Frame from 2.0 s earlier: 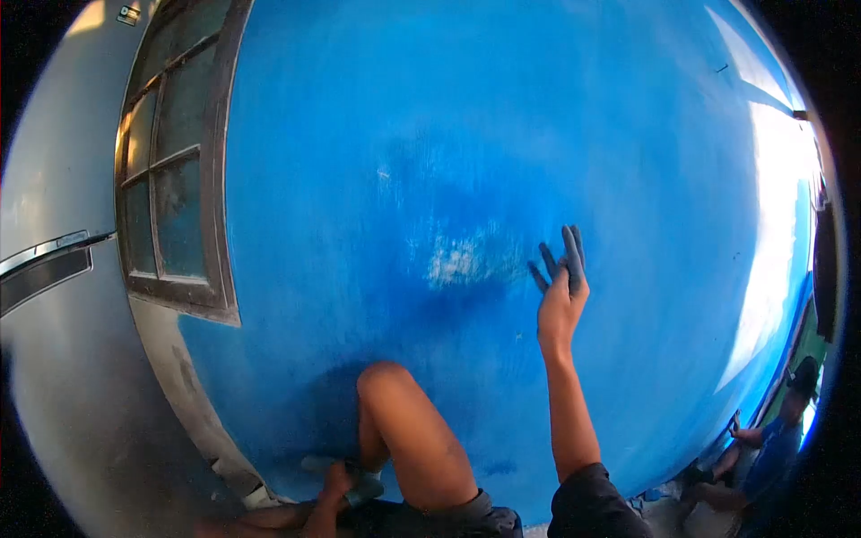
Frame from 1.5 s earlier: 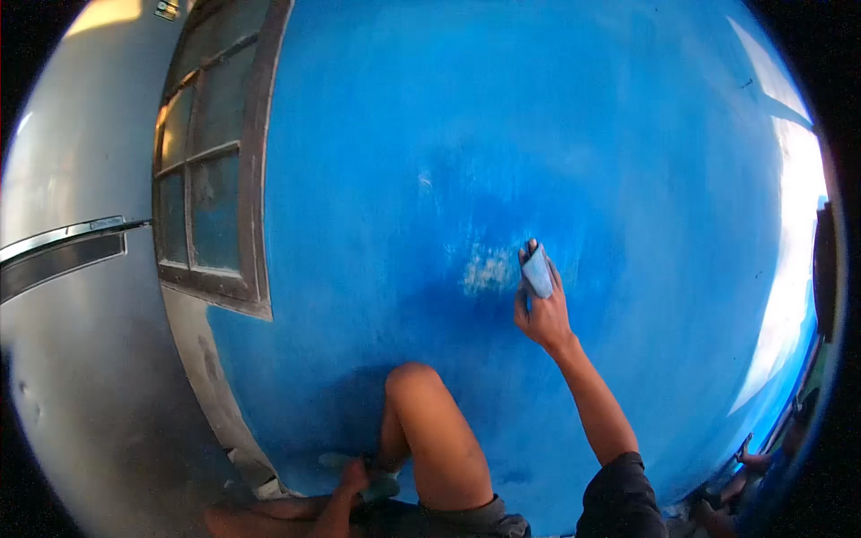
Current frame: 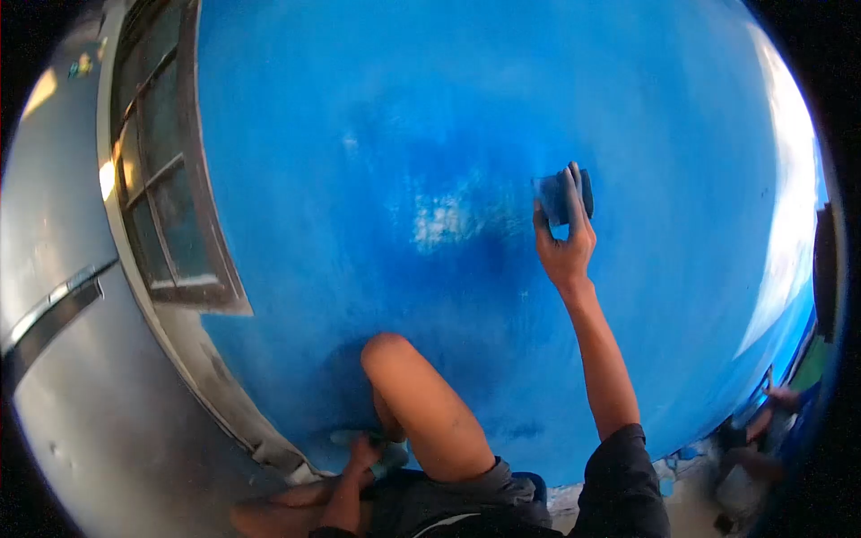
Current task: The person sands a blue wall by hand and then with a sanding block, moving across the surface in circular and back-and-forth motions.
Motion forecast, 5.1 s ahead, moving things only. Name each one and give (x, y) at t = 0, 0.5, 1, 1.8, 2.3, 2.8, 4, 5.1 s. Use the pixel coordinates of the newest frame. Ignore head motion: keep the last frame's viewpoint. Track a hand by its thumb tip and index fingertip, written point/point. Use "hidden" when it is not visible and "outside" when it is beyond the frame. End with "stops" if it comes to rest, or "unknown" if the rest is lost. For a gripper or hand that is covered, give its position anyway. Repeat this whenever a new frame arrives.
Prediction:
blue-gray sandpaper pad: (564, 198) (606, 259) (531, 414) (530, 425) (525, 434) (554, 356) (523, 208) hidden
left hand: (384, 443)/(371, 435) (381, 445)/(375, 436) (389, 444)/(382, 432) (392, 443)/(378, 429) (390, 442)/(377, 425) (388, 443)/(373, 428) (391, 445)/(375, 433) (286, 417)/(288, 409)
right hand: (545, 203)/(567, 169) (613, 253)/(604, 231) (532, 401)/(528, 401) (530, 422)/(556, 395) (525, 425)/(522, 412) (543, 355)/(553, 334) (487, 228)/(503, 182) unknown

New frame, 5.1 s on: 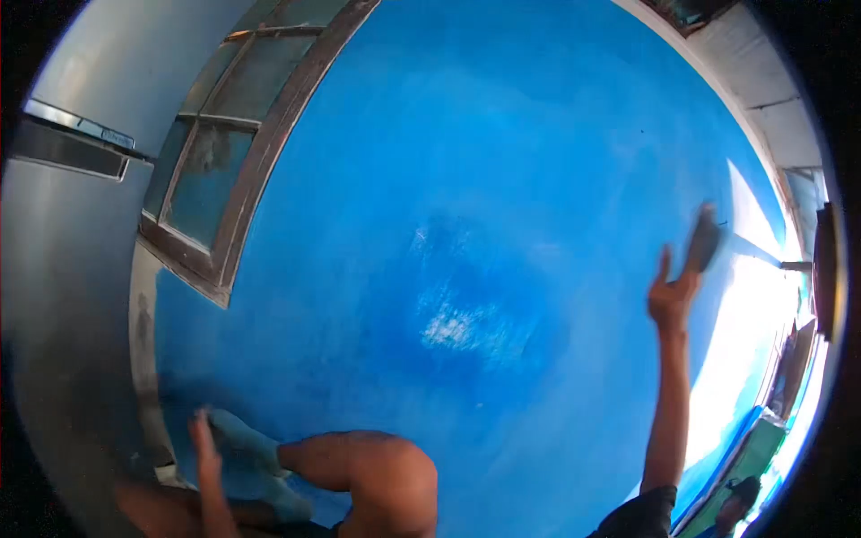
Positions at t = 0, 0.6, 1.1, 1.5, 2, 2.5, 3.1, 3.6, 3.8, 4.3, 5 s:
blue-gray sandpaper pad: (706, 243) (535, 290) (607, 225) (581, 244) (525, 296) (522, 308) (519, 311) (514, 310) (503, 315) (483, 325) (502, 326)
small dark folded sandpaper: hidden hidden hidden (145, 458) (181, 444) (250, 459) (258, 480) (171, 481) (144, 485) (144, 469) (296, 523)
left hand: (209, 419)/(209, 412) (162, 404)/(166, 401) (62, 396)/(60, 360) (186, 516)/(177, 462) (213, 449)/(199, 423) (271, 465)/(267, 454) (279, 469)/(275, 464) (180, 475)/(165, 449) (153, 473)/(133, 445) (156, 458)/(138, 437) (300, 530)/(301, 519)
right hand: (673, 250)/(702, 220) (502, 302)/(526, 267) (566, 234)/(591, 188) (543, 248)/(568, 212) (495, 302)/(515, 272) (488, 315)/(508, 287) (486, 316)/(507, 288) (484, 319)/(506, 291) (475, 324)/(495, 295) (451, 336)/(471, 307) (450, 345)/(463, 311)

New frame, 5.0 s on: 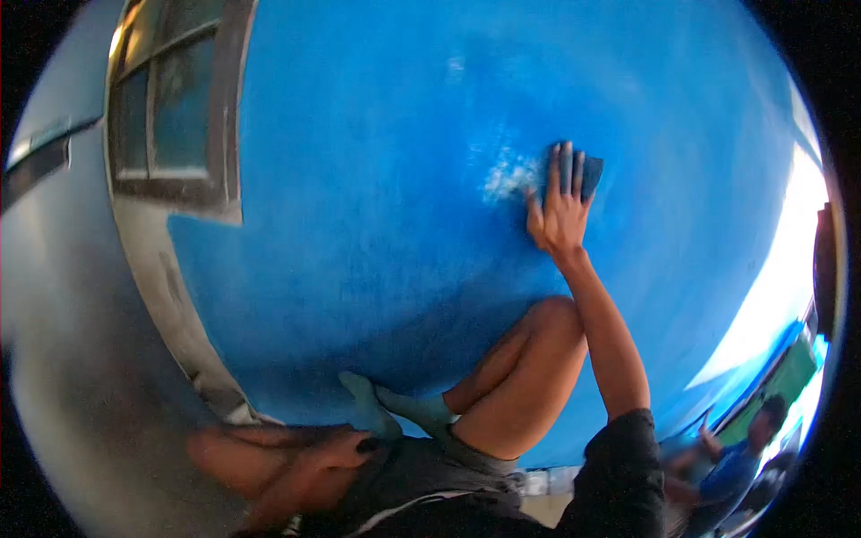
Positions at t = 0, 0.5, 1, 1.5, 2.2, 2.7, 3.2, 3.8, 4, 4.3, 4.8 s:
blue-gray sandpaper pad: (580, 174) (542, 169) (521, 168) (553, 176) (634, 218) (621, 210) (564, 194) (606, 177) (606, 176) (601, 159) (479, 143)
right hand: (517, 203)/(528, 157) (511, 194)/(520, 154) (493, 189)/(503, 149) (522, 194)/(530, 159) (582, 237)/(589, 206) (583, 230)/(593, 199) (534, 228)/(536, 191) (572, 177)/(597, 151) (571, 176)/(598, 152) (561, 149)/(597, 134) (439, 163)/(462, 122)

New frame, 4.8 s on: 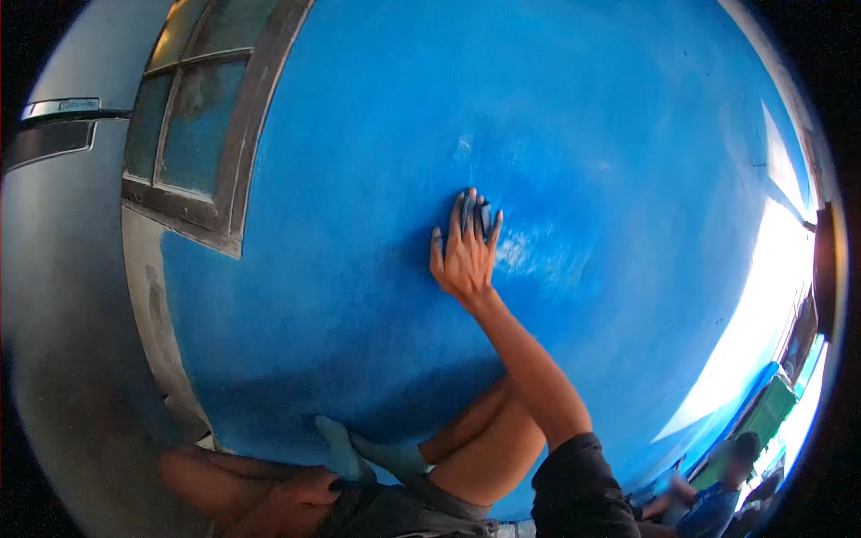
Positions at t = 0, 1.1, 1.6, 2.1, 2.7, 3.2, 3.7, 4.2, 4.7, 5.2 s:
blue-gray sandpaper pad: (478, 217) (636, 340) (561, 194) (534, 199) (583, 439) (616, 411) (613, 237) (620, 249) (569, 451) (597, 423)
right hand: (440, 232)/(465, 196) (645, 317)/(657, 325) (525, 195)/(547, 170) (510, 217)/(518, 182) (596, 424)/(589, 430) (622, 401)/(610, 406) (583, 236)/(596, 221) (595, 249)/(612, 228) (573, 432)/(572, 434) (598, 410)/(601, 414)

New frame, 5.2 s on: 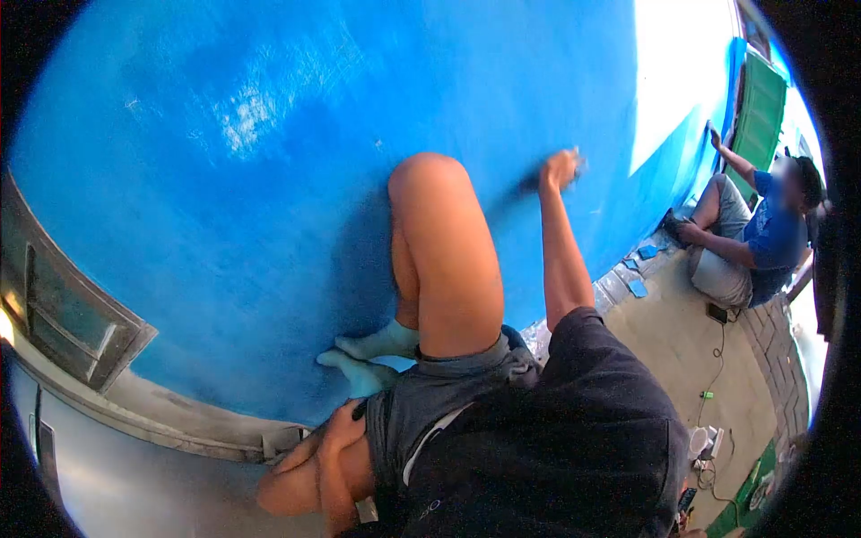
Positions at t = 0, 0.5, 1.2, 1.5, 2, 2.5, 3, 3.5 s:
blue-gray sandpaper pad: (573, 164) (321, 22) (300, 39) (322, 42) (342, 43) stops
right hand: (563, 151)/(571, 152) (295, 66)/(292, 26) (265, 111)/(248, 72) (289, 91)/(278, 47) (315, 84)/(305, 37) (318, 84)/(307, 39) (318, 83)/(307, 39) (312, 85)/(302, 39)

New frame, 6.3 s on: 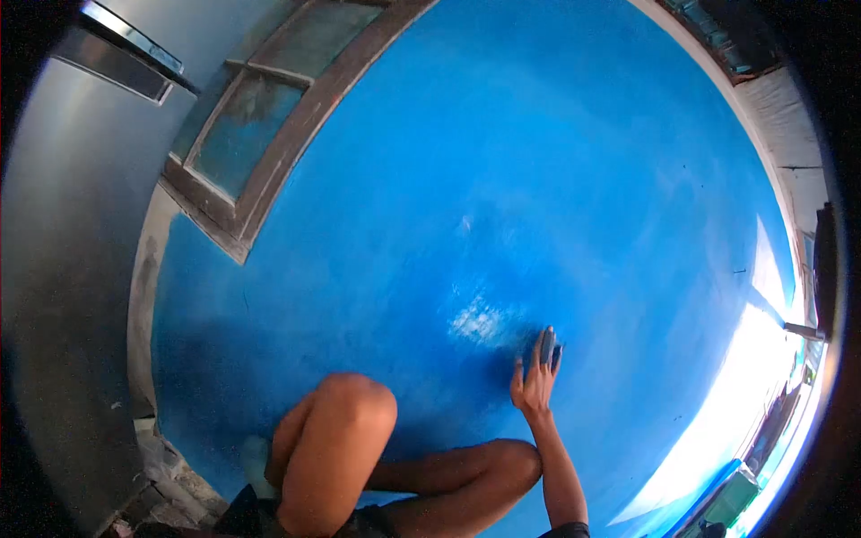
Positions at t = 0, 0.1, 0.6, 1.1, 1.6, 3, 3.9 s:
blue-gray sandpaper pad: (550, 350) (544, 347) (541, 353) (541, 355) (538, 365) (558, 326) (495, 314)
right hand: (520, 359)/(542, 332) (515, 360)/(536, 333) (513, 365)/(529, 337) (516, 371)/(527, 342) (519, 381)/(522, 359) (531, 329)/(555, 306) (469, 328)/(487, 297)

